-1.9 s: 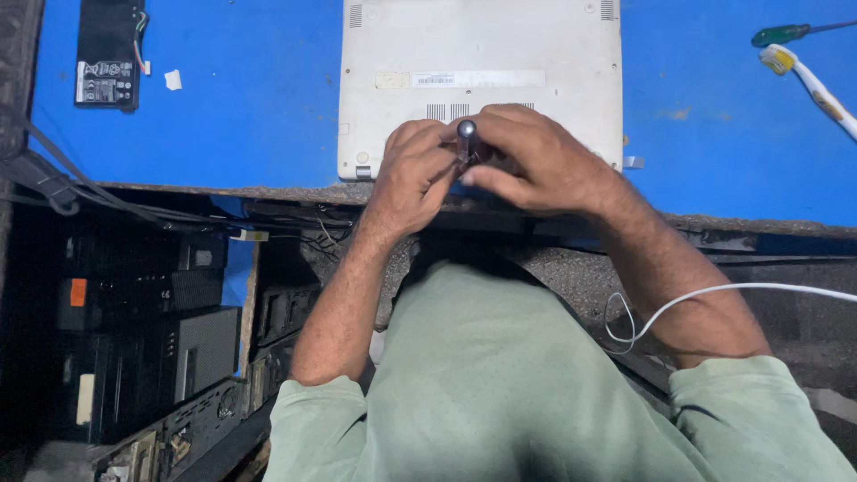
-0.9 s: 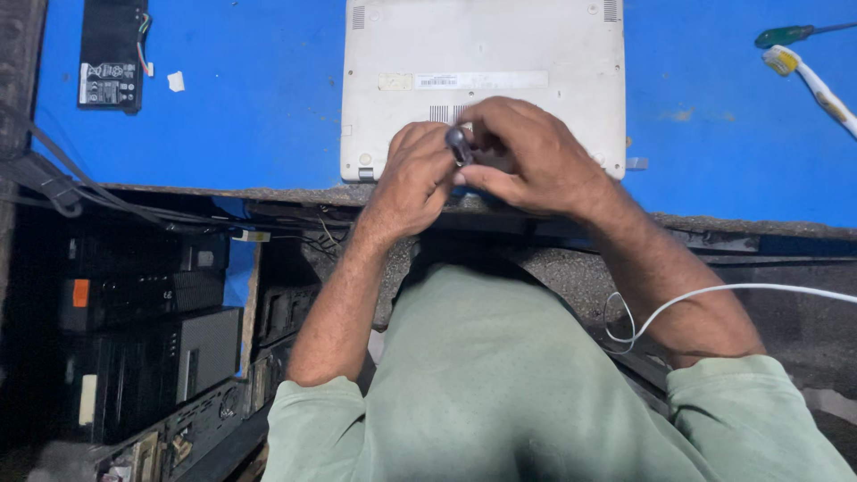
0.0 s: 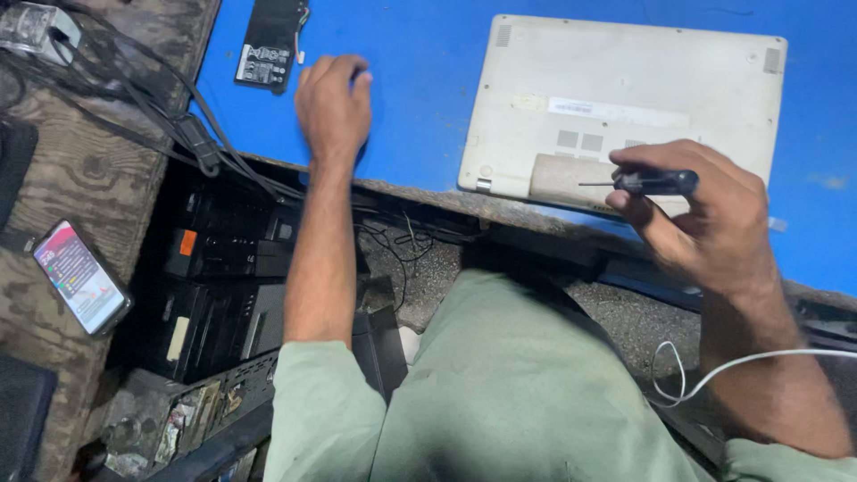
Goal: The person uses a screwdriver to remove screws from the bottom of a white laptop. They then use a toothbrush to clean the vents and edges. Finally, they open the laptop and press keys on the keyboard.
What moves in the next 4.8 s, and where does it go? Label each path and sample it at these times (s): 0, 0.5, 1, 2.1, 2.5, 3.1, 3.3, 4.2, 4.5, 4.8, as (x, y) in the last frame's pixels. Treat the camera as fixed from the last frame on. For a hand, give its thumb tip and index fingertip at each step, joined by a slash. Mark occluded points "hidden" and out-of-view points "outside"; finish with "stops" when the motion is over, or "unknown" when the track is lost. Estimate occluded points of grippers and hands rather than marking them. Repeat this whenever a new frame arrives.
black-handled screwdriver: (645, 183) (630, 196) (622, 231) (564, 285) (599, 288) (597, 212) (593, 204) (574, 198) (566, 193) (557, 188)
left hand: (368, 78)/(362, 66) (407, 12)/(400, 8) (424, 167)/(433, 184) (503, 239)/(511, 247) (537, 242)/(544, 245) (539, 216)/(557, 204) (538, 216)/(555, 206) (559, 200)/(560, 199) (553, 197)/(554, 196) (562, 199)/(548, 199)
right hand: (612, 194)/(620, 159) (591, 197)/(610, 173) (587, 225)/(644, 186) (543, 280)/(590, 272) (580, 275)/(626, 264) (588, 216)/(607, 185) (590, 210)/(598, 179) (553, 200)/(566, 145) (559, 199)/(556, 151) (562, 202)/(553, 154)

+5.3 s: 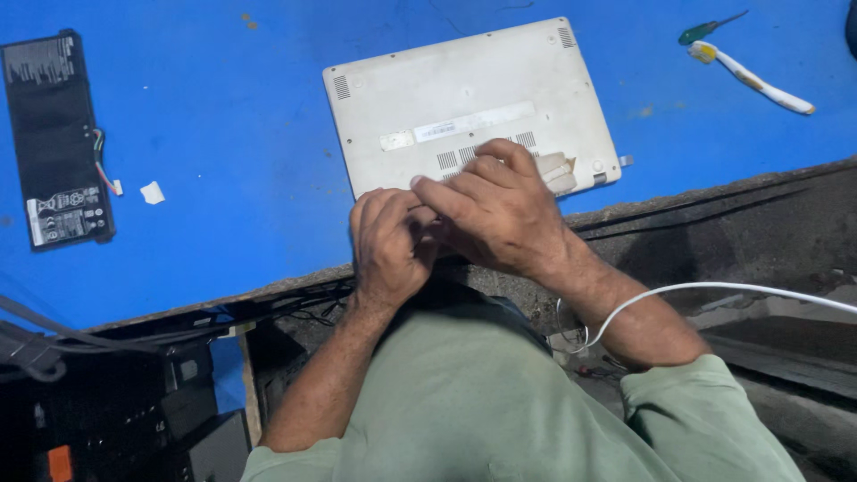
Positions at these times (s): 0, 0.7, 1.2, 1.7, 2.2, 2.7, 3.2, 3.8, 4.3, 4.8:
black-handled screwdriver: hidden hidden (450, 205) (449, 215) (447, 213) (200, 173) (209, 178) stops
white and yellow toothbrush: (751, 79) (751, 79) (751, 79) (751, 79) (751, 79) (751, 79) (751, 79) (751, 79) (742, 98) (717, 118)
small white plastic card: (153, 193) (153, 193) (153, 193) (153, 193) (153, 193) (153, 193) (137, 199) (472, 197) (599, 106) (656, 80)
left hand: (438, 226)/(428, 219) (436, 223)/(428, 213) (426, 225)/(433, 220) (431, 223)/(438, 218) (429, 231)/(434, 224) (222, 203)/(210, 212) (142, 208)/(121, 199) (467, 188)/(471, 177) (606, 105)/(600, 96) (663, 86)/(664, 60)
right hand: (420, 227)/(420, 179) (430, 222)/(419, 192) (440, 230)/(438, 170) (436, 230)/(440, 215) (444, 250)/(446, 181) (506, 225)/(508, 187) (576, 194)/(586, 179) (587, 202)/(591, 176) (745, 108)/(760, 96) (717, 138)/(748, 85)

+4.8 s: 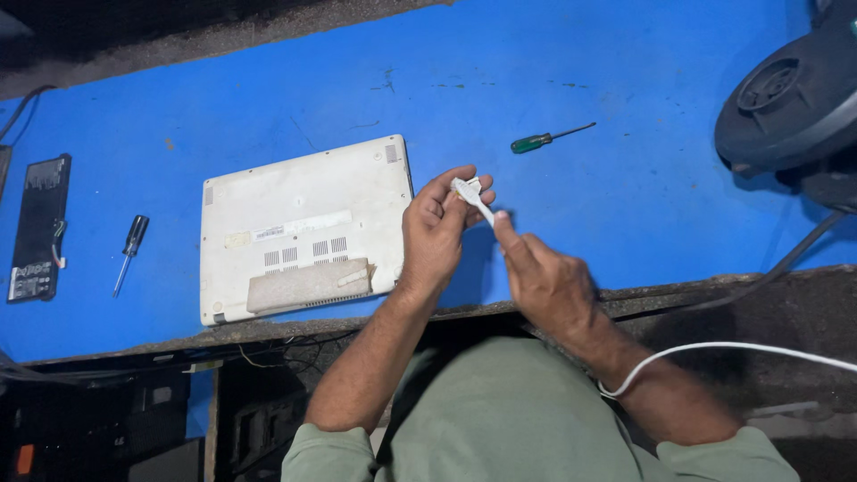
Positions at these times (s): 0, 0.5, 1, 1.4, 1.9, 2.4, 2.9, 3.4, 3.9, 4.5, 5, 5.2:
white and yellow toothbrush: (497, 224) (525, 219) (490, 233) (514, 228) (493, 251) (472, 259) (540, 255) (528, 263) (503, 260) (513, 266) (512, 264) (502, 258)
small white plastic card: (470, 186) (451, 210) (458, 228) (451, 225) (420, 217) (423, 228) (447, 236) (459, 250) (464, 251) stops
left hand: (463, 193)/(473, 170) (441, 209)/(438, 178) (442, 224)/(433, 176) (436, 228)/(430, 185) (403, 201)/(423, 216) (414, 222)/(444, 183) (457, 238)/(455, 232) (465, 255)/(477, 251) (473, 254)/(484, 254) (471, 254)/(481, 258) (472, 256)/(482, 259) (477, 259)/(484, 262)
right hand: (503, 241)/(500, 197) (519, 239)/(508, 200) (515, 263)/(492, 231) (524, 252)/(509, 218) (505, 272)/(500, 240) (483, 286)/(474, 251) (546, 275)/(546, 241) (541, 289)/(523, 260) (531, 284)/(502, 258) stops

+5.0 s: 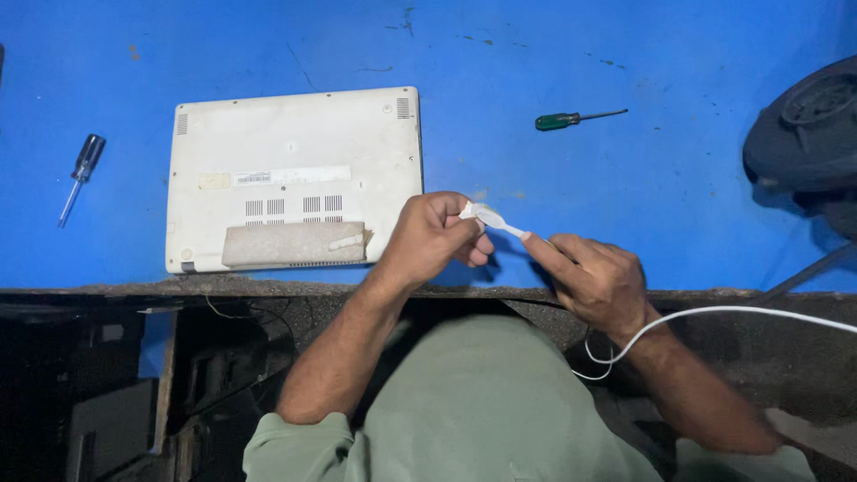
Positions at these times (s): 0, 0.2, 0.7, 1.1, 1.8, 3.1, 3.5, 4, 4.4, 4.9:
white and yellow toothbrush: (525, 236) (515, 227) (588, 206) (593, 192) (642, 214) (469, 158) (466, 111) (494, 131) (568, 149) (568, 149)
small white plastic card: (469, 212) (476, 214) (465, 206) (453, 219) (432, 242) (363, 89) (366, 82) (371, 88) (435, 162) (459, 133)
left hand: (481, 220)/(491, 225) (487, 224)/(493, 228) (465, 211)/(485, 217) (489, 442)/(516, 434) (430, 244)/(427, 263) (361, 87)/(358, 77) (361, 85)/(359, 78) (370, 90)/(367, 87) (434, 172)/(425, 176) (367, 143)/(367, 130)
right hand: (546, 259)/(523, 233) (541, 259)/(518, 231) (597, 229)/(595, 202) (588, 229)/(597, 202) (523, 226)/(522, 180) (459, 183)/(462, 153) (456, 153)/(459, 145) (490, 155)/(498, 136) (455, 164)/(451, 155) (471, 133)/(469, 143)

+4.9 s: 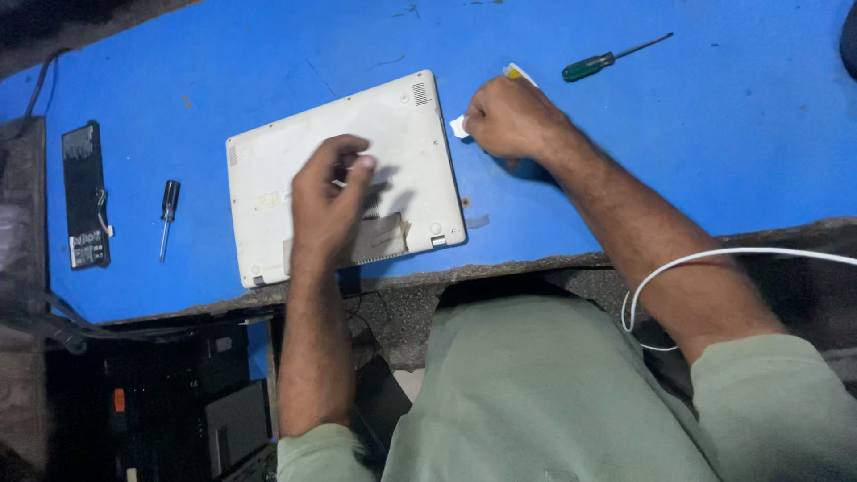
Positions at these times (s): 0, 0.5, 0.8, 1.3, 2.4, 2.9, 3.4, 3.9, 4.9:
small white plastic card: (459, 127) (435, 131) (433, 128) (438, 131) (444, 142) (438, 133) (443, 126) (436, 121) (433, 132)
left hand: (366, 167)/(365, 153) (235, 245)/(225, 240) (237, 249)/(228, 244) (243, 249)/(228, 243) (270, 244)/(242, 233) (261, 241)/(240, 237) (257, 241)/(234, 237) stops
right hand: (470, 123)/(473, 134) (453, 127)/(464, 147) (447, 124)/(451, 128) (450, 130)/(461, 139) (456, 148)/(446, 136) (446, 128)/(458, 148) (454, 120)/(463, 128) (451, 112)/(436, 104) (449, 134)/(444, 120)

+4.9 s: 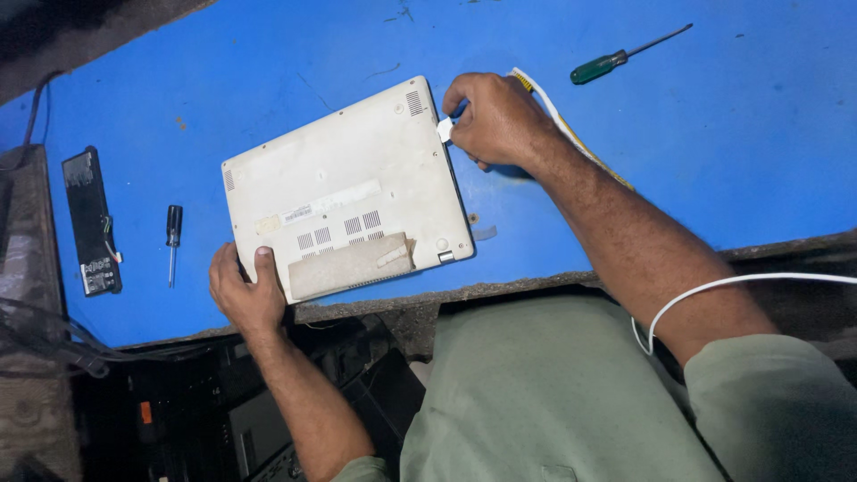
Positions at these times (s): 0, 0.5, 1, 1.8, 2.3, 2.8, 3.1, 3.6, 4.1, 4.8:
right hand: (462, 132)/(456, 115) (456, 135)/(454, 121) (452, 133)/(452, 122) (451, 128)/(450, 110) (456, 138)/(464, 143) (451, 137)/(458, 139) (454, 139)/(459, 138) (451, 127)/(462, 137) (455, 133)/(460, 137) (471, 127)/(469, 111)

